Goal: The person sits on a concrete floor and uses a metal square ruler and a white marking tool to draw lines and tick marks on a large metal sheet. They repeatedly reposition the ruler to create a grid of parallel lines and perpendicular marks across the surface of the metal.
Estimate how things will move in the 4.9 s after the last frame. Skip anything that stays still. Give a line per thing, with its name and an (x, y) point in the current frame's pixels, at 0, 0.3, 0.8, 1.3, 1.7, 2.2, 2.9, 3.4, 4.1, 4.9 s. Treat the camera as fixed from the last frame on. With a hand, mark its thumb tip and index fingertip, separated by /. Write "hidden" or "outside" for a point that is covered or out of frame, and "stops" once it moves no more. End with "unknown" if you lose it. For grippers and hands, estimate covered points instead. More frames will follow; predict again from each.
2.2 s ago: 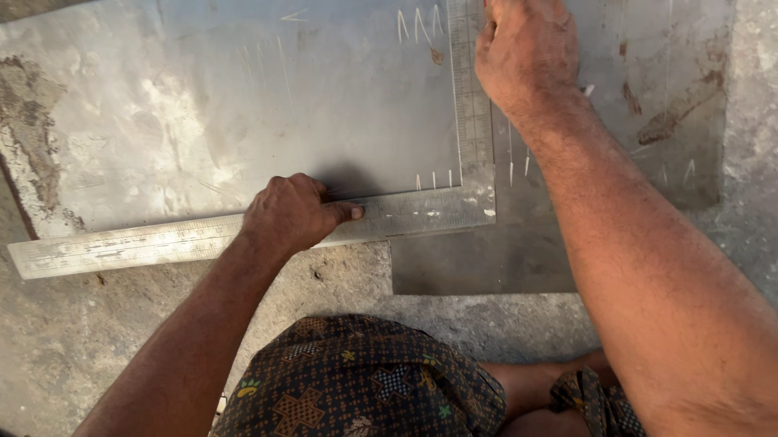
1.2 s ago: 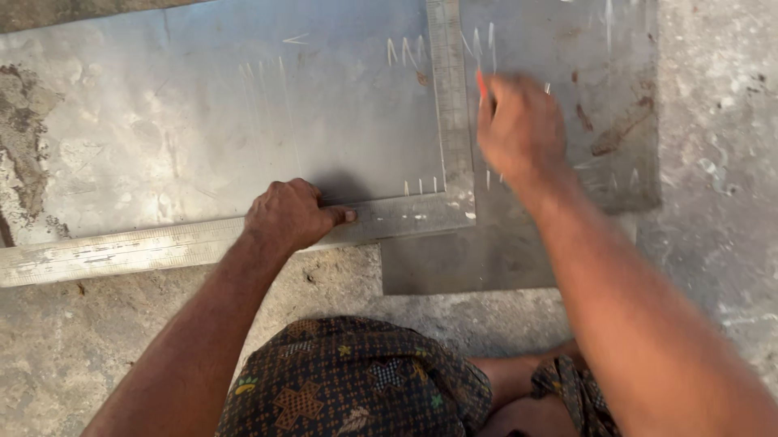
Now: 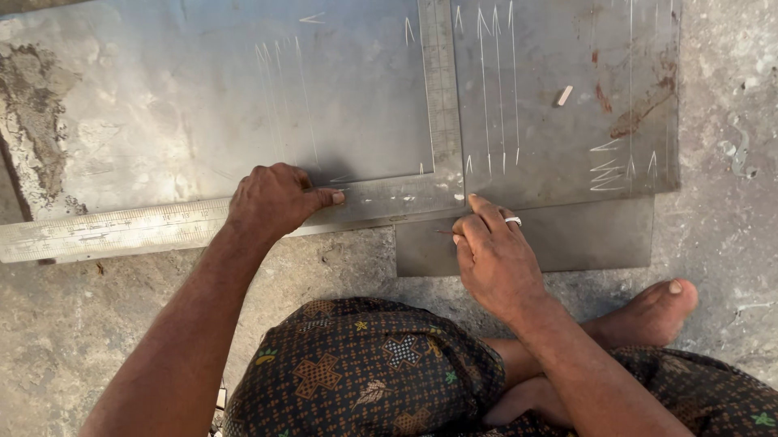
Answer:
thin red marking tool: (447, 233) (447, 231) (447, 231) (446, 229) (444, 231) (445, 229) (484, 90) outside outside (445, 35)
right hand: (458, 240)/(461, 231) (459, 241)/(461, 232) (459, 238)/(463, 233) (459, 238)/(462, 230) (456, 240)/(459, 232) (458, 238)/(462, 231) (491, 102)/(496, 102) outside outside (447, 37)/(450, 34)

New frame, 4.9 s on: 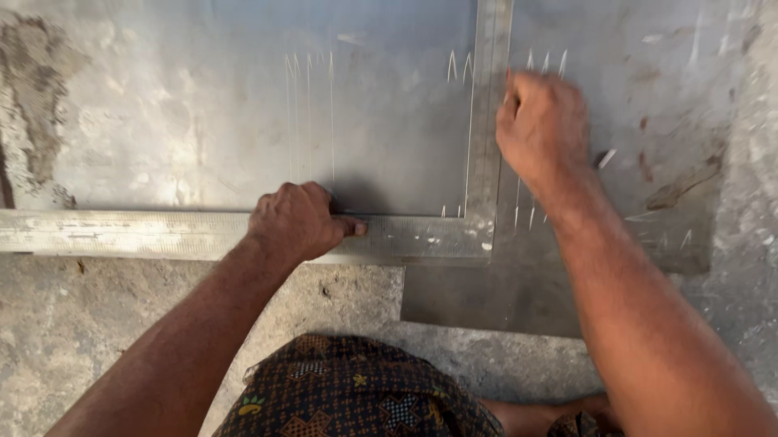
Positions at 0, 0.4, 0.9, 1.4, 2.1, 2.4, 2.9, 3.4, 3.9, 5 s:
thin red marking tool: (508, 80) (514, 222) (455, 288) (459, 285) (458, 286) (456, 285) (454, 286) (455, 287) (478, 262) (501, 65)
left hand: (368, 230)/(318, 221) (353, 231)/(315, 228) (352, 234)/(312, 226) (356, 233)/(314, 223) stops
right hand: (510, 83)/(513, 80) (525, 239)/(523, 242) (467, 298)/(469, 288) (470, 295)/(471, 289) (472, 296)/(474, 287) (468, 291)/(469, 285) (466, 294)/(468, 288) (466, 293)/(468, 287) (488, 273)/(490, 268) (504, 78)/(510, 83)

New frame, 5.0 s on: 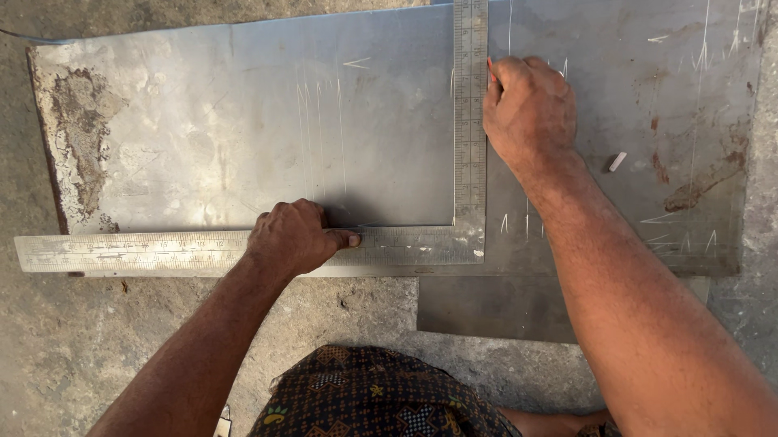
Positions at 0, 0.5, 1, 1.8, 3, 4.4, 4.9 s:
thin red marking tool: (491, 68) (488, 195) (501, 96) (502, 248) (452, 301) (490, 75) (478, 208)
left hand: (361, 241)/(320, 237) (359, 239)/(320, 235) (360, 243)/(317, 241) (350, 242)/(315, 241) (351, 243)/(306, 242) stops
right hand: (494, 81)/(501, 85) (488, 216)/(492, 210) (505, 107)/(515, 117) (510, 264)/(509, 249) (467, 306)/(467, 297) (499, 87)/(501, 85) (478, 221)/(484, 221)

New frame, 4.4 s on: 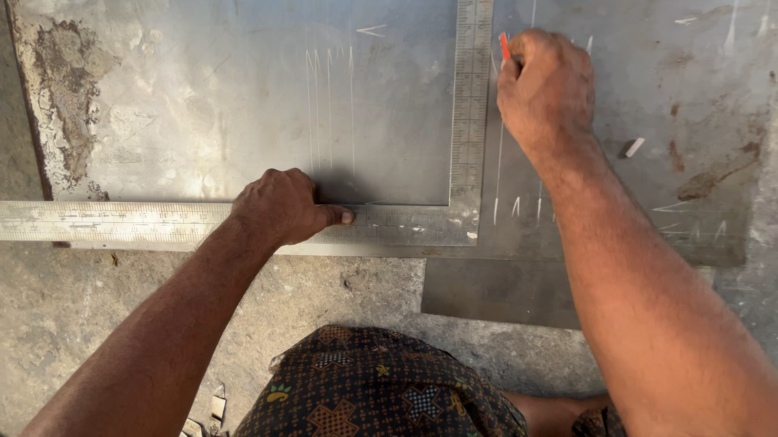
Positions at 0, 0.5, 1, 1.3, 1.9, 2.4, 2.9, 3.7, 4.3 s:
metal L-shaped square ruler: (377, 225) (378, 224) (375, 227) (364, 225) (366, 231) stops
thin red marking tool: (504, 47) (485, 185) (491, 218) hidden hidden hidden hidden (438, 292) (438, 292)
left hand: (355, 221)/(307, 220) (354, 221)/(303, 216) (349, 227)/(300, 228) (338, 221)/(292, 220) (340, 228)/(290, 226) (341, 228)/(290, 229) (341, 231)/(294, 229) (342, 230)/(292, 232) (338, 232)/(292, 235)
right hand: (512, 61)/(515, 58) (485, 198)/(490, 198) (498, 234)/(501, 220) (469, 281)/(472, 273) (456, 295)/(456, 288) (455, 299)/(457, 287) (452, 299)/(454, 286) (449, 298)/(452, 290) (449, 299)/(451, 295)

